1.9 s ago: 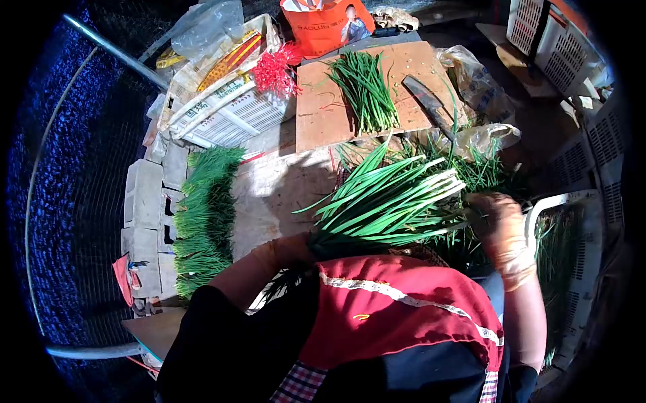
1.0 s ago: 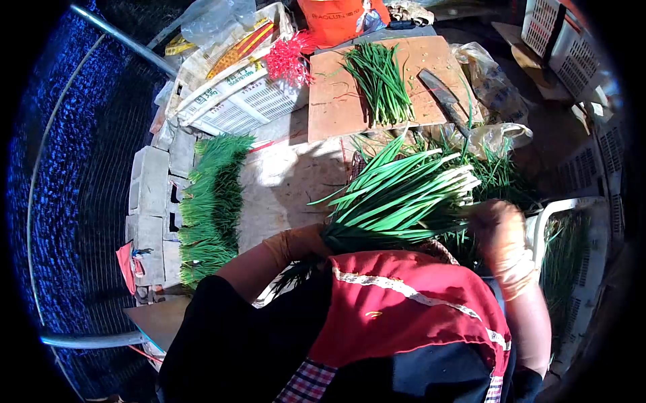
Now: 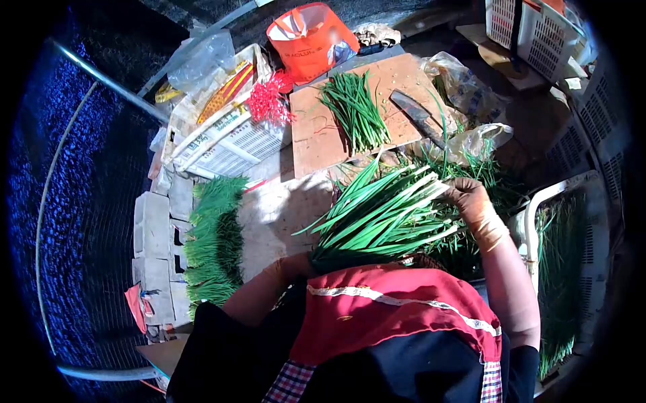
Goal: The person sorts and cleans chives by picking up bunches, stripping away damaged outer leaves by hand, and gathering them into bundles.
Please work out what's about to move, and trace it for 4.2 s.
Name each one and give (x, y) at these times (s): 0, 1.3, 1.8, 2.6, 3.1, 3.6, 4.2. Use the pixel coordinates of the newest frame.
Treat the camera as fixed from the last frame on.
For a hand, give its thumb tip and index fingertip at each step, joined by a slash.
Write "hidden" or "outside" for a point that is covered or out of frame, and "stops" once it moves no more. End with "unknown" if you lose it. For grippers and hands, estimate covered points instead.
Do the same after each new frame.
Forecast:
bunch of long green chives with white stems: (378, 215) (378, 216) (376, 218) (377, 219) (378, 219) (384, 227) (388, 231)
left hand: (336, 277)/(347, 262) (336, 278)/(346, 263) (332, 281)/(342, 266) (332, 284)/(342, 268) (335, 285)/(345, 268) (334, 286)/(338, 277) (334, 285)/(339, 272)
right hand: (443, 191)/(442, 188) (422, 207)/(423, 197) (515, 190)/(513, 191) (473, 203)/(482, 204) (437, 233)/(434, 229) (456, 186)/(464, 184) (521, 181)/(519, 176)

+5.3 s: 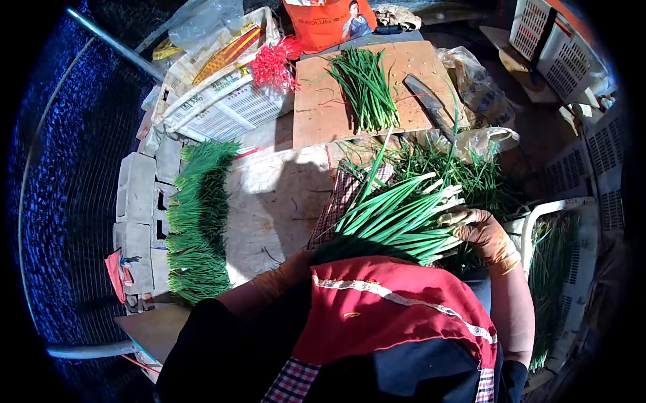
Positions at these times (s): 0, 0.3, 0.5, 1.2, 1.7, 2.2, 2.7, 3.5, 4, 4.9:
right hand: (454, 234)/(450, 223) (453, 224)/(449, 218) (457, 222)/(454, 217) (431, 233)/(436, 225) (476, 217)/(472, 212) (483, 230)/(471, 220) (463, 218)/(458, 218) (434, 200)/(435, 192) (513, 224)/(518, 225) (497, 200)/(502, 186)

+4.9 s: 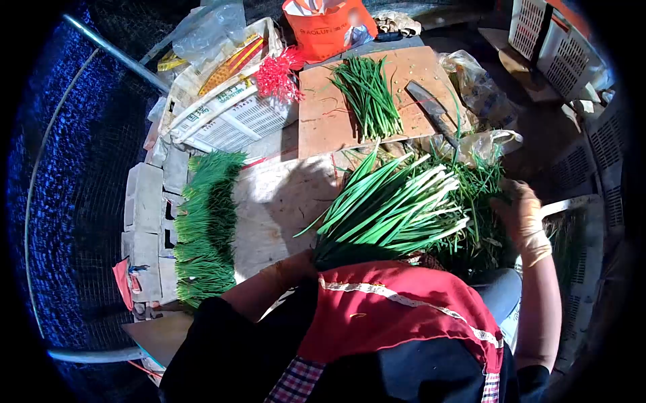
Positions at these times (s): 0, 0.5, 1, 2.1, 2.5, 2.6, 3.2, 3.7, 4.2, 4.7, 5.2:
bunch of long green chives with white stems: hidden hidden (382, 228) (525, 155) (441, 135) (444, 131) (436, 172) (425, 143) (400, 118) (383, 120) (358, 93)
right hand: (500, 204)/(506, 190) (455, 196)/(453, 193) (467, 215)/(467, 197) (535, 93)/(515, 94) (498, 171)/(467, 138) (456, 214)/(462, 156) (461, 229)/(445, 201) (496, 196)/(493, 161) (456, 196)/(458, 181) (580, 196)/(575, 175) (454, 195)/(453, 166)

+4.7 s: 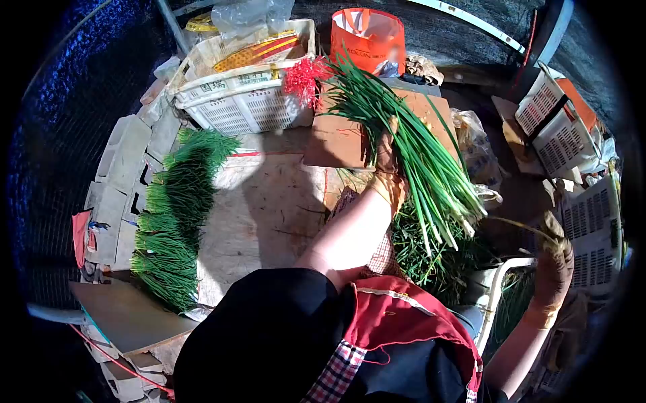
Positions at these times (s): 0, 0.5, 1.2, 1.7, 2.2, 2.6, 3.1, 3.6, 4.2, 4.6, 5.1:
bunch of long green chives with white stems: (416, 156) (406, 128) (395, 104) (385, 98) (392, 124) (390, 133) (404, 125) (393, 133) (395, 139) (399, 142) (408, 154)
left hand: (386, 117)/(409, 116) (376, 105)/(397, 100) (391, 102)/(410, 97) (399, 102)/(412, 95) (365, 103)/(388, 102) (353, 102)/(375, 96) (378, 103)/(398, 92) (372, 100)/(392, 81) (384, 95)/(406, 73) (391, 103)/(416, 78) (408, 115)/(432, 100)
right hand: (553, 246)/(551, 232) (460, 231)/(466, 209) (442, 177)/(447, 174) (447, 158)/(452, 154) (532, 248)/(523, 246) (492, 244)/(499, 232) (458, 201)/(461, 189) (495, 211)/(505, 183) (490, 277)/(491, 275) (471, 201)/(464, 195) (474, 213)/(459, 209)

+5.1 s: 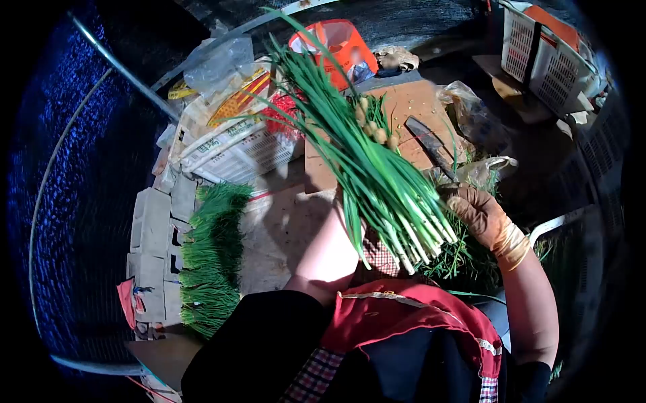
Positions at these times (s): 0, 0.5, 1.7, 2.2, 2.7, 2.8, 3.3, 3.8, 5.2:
bunch of long green chives with white stems: (358, 166) (422, 163) (436, 192) (432, 187) (427, 185) (423, 185) (418, 192) (425, 183) (419, 186)
left hand: (344, 128)/(363, 101) (413, 136)/(426, 136) (425, 237)/(446, 232) (416, 224)/(438, 224) (404, 220)/(426, 209) (404, 214)/(435, 207) (397, 200)/(442, 211) (404, 196)/(448, 208) unknown
right hand: (453, 203)/(441, 201) (449, 208)/(437, 198) (447, 254)/(449, 236) (454, 246)/(448, 231) (444, 249)/(433, 234) (440, 249)/(426, 236) (467, 236)/(468, 233) (441, 199)/(436, 187) (444, 160)/(428, 127)

